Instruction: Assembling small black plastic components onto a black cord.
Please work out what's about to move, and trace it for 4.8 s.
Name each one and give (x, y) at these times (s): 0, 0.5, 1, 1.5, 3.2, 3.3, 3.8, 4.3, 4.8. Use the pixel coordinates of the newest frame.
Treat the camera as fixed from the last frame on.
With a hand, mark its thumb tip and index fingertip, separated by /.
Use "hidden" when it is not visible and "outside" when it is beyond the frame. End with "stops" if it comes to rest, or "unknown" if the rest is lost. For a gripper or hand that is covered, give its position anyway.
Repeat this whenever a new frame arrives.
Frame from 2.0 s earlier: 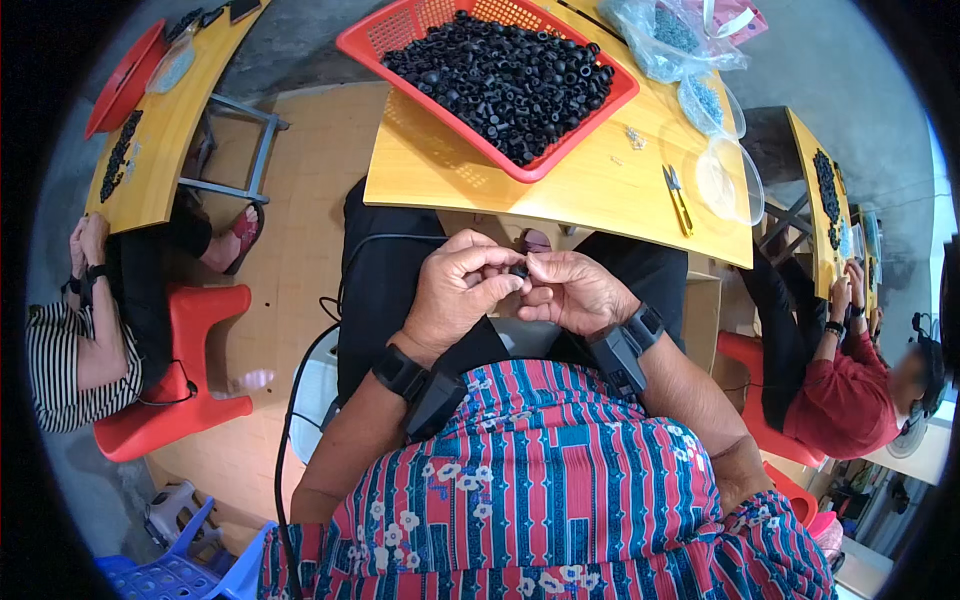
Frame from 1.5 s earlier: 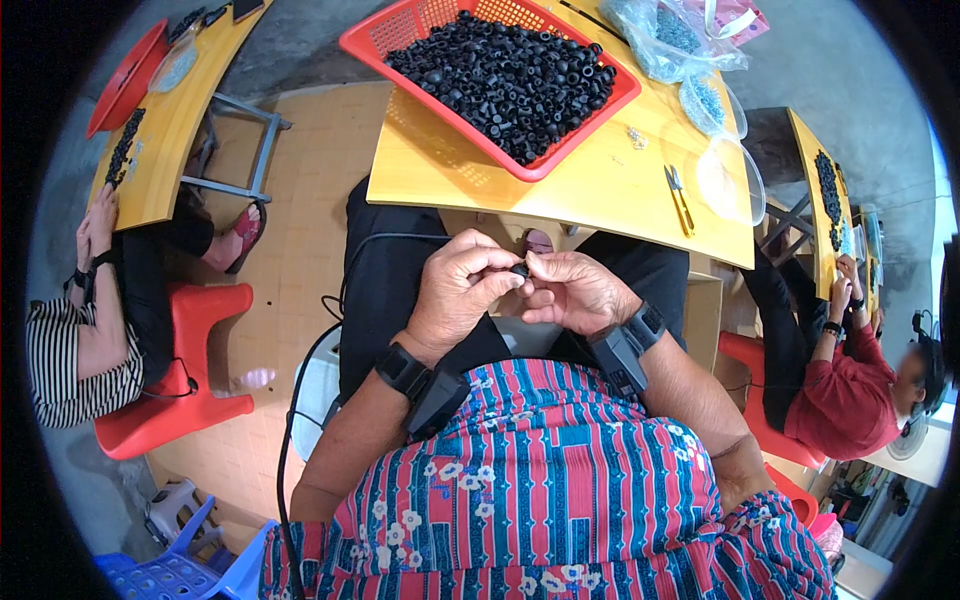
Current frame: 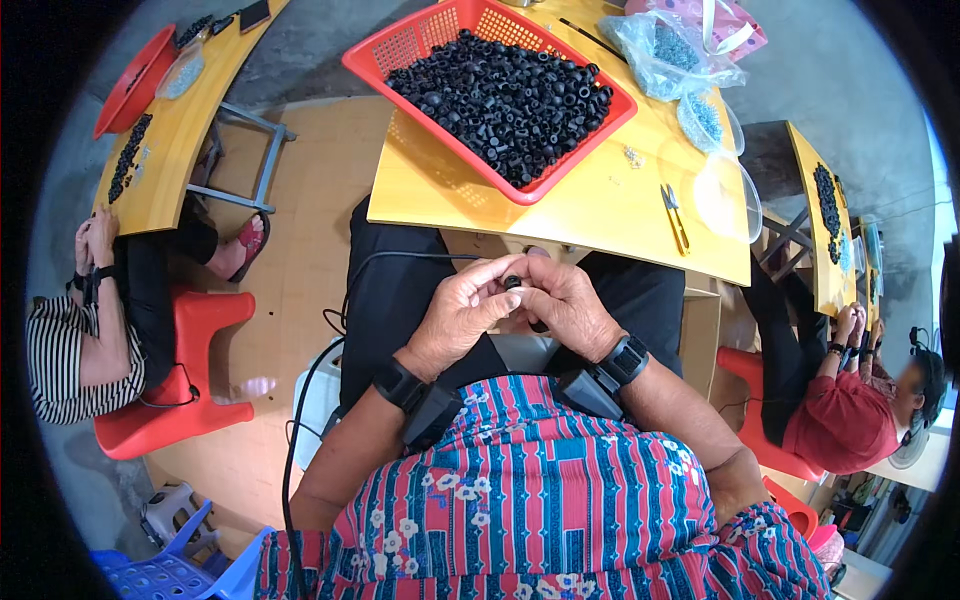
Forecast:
small black plastic component: (513, 282) (512, 287) (508, 288) (513, 281) (509, 284) (508, 286) (607, 209) (677, 202) (728, 199)
left hand: (516, 296)/(523, 259) (519, 310)/(525, 262) (518, 305)/(522, 264) (509, 294)/(511, 275) (516, 291)/(524, 265) (513, 293)/(520, 266) (492, 275)/(498, 248) (512, 298)/(521, 268) (513, 290)/(523, 259)
right hand: (512, 291)/(507, 287) (514, 302)/(510, 288) (510, 298)/(505, 288) (534, 265)/(517, 289) (510, 292)/(505, 291) (509, 292)/(503, 292) (611, 219)/(607, 215) (709, 185)/(717, 175) (581, 144)/(576, 125)

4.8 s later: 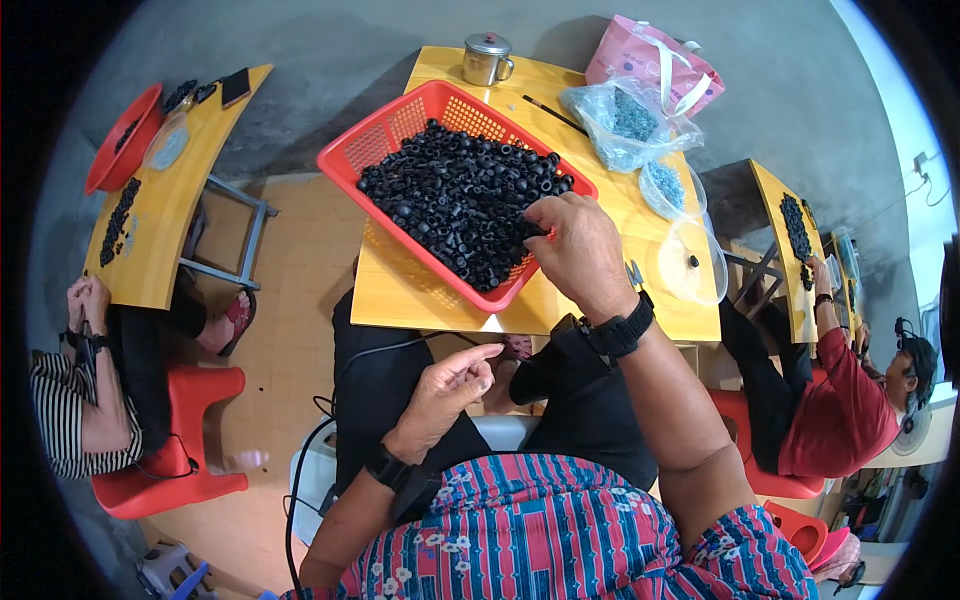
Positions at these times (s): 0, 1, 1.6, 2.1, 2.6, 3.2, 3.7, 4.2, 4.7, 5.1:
small black plastic component: hidden hidden (524, 267) (498, 312) (494, 321) (523, 388) (485, 381) stops
left hand: (490, 381)/(498, 349) (491, 377)/(499, 346) (480, 371)/(489, 343) (493, 324)/(496, 300) (498, 334)/(500, 315) (521, 393)/(519, 384) (487, 386)/(492, 374) (483, 378)/(487, 360) (489, 382)/(481, 363) (491, 387)/(481, 373)
right hand: (544, 239)/(539, 220) (526, 203)/(532, 183) (522, 286)/(521, 258) (501, 325)/(502, 300) (512, 334)/(503, 311) (533, 356)/(524, 363) (582, 270)/(585, 262) (574, 275)/(579, 271) (502, 372)/(501, 366) (495, 372)/(500, 378)

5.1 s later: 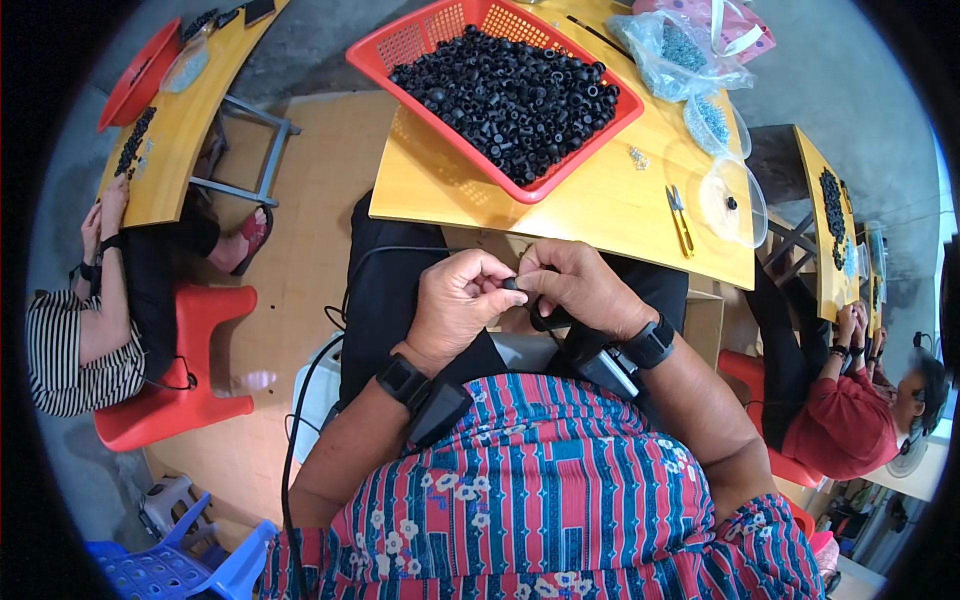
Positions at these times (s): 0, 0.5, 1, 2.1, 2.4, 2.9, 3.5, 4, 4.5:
small black plastic insert: hidden hidden hidden (537, 260) (541, 257) (532, 262) (526, 272) stops
right hand: (522, 279)/(526, 286) (516, 269)/(527, 290) (540, 245)/(535, 259) (547, 259)/(521, 247) (550, 256)/(524, 243) (543, 261)/(525, 247) (536, 269)/(529, 256) (535, 273)/(528, 261) (534, 275)/(526, 264)

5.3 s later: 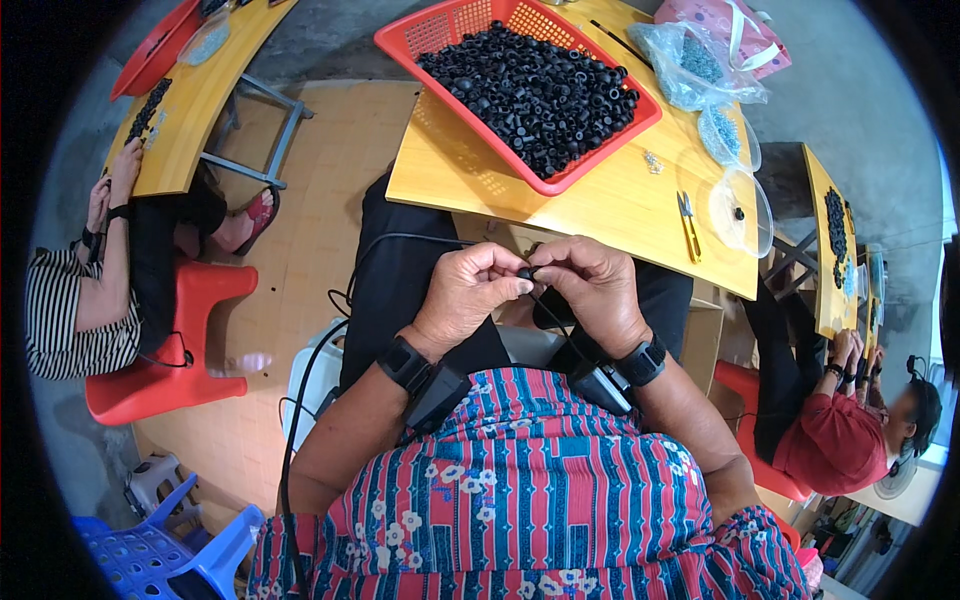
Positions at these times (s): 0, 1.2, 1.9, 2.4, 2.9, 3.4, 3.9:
right hand: (542, 274)/(538, 262) (548, 266)/(539, 258) (542, 269)/(524, 278) (544, 274)/(529, 284) (543, 272)/(534, 266) (542, 269)/(533, 262) (541, 262)/(532, 281)

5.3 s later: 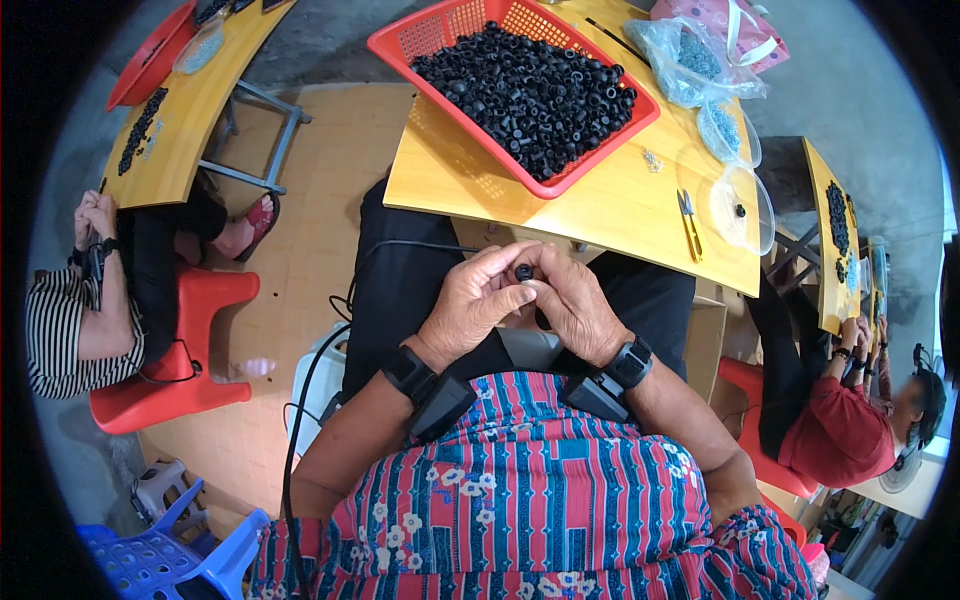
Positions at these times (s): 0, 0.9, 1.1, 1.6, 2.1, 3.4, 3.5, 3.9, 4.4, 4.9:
small black plastic component: (523, 271) (579, 234) (710, 203) (715, 197) stops
small black plastic component: hidden hidden hidden hidden hidden (578, 205) (573, 213) (529, 260) (517, 260) (515, 259)
left hand: (535, 290)/(536, 247) (521, 277)/(521, 234) (529, 298)/(536, 252) (531, 297)/(543, 259) (530, 282)/(543, 249) (517, 269)/(527, 250) (517, 267)/(528, 249) (522, 271)/(525, 255) (505, 256)/(526, 249) (507, 258)/(518, 256)
right hand: (530, 283)/(522, 266) (585, 248)/(588, 231) (710, 211)/(715, 204) (692, 180)/(697, 170) (598, 150)/(610, 139) (586, 207)/(574, 196) (582, 216)/(570, 205) (542, 271)/(537, 252) (525, 270)/(515, 244) (634, 207)/(641, 181)

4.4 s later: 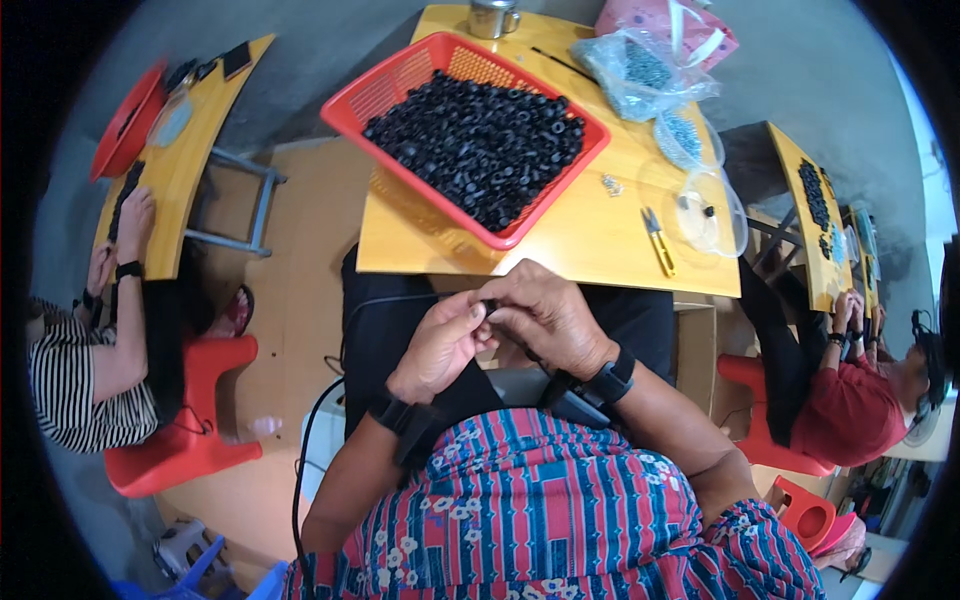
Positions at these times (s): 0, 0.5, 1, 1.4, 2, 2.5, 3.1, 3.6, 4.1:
left hand: (478, 304)/(497, 295) (479, 307)/(490, 303) (483, 309)/(493, 302) (481, 307)/(491, 300) (479, 302)/(489, 296) (486, 307)/(494, 300) (502, 317)/(503, 310) stops
right hand: (496, 317)/(483, 295) (600, 234)/(604, 206) (615, 226)/(618, 206) (616, 216)/(615, 208) (611, 219)/(615, 216) (546, 269)/(540, 269) (511, 303)/(509, 291) (499, 305)/(504, 298) (515, 209)/(502, 192)

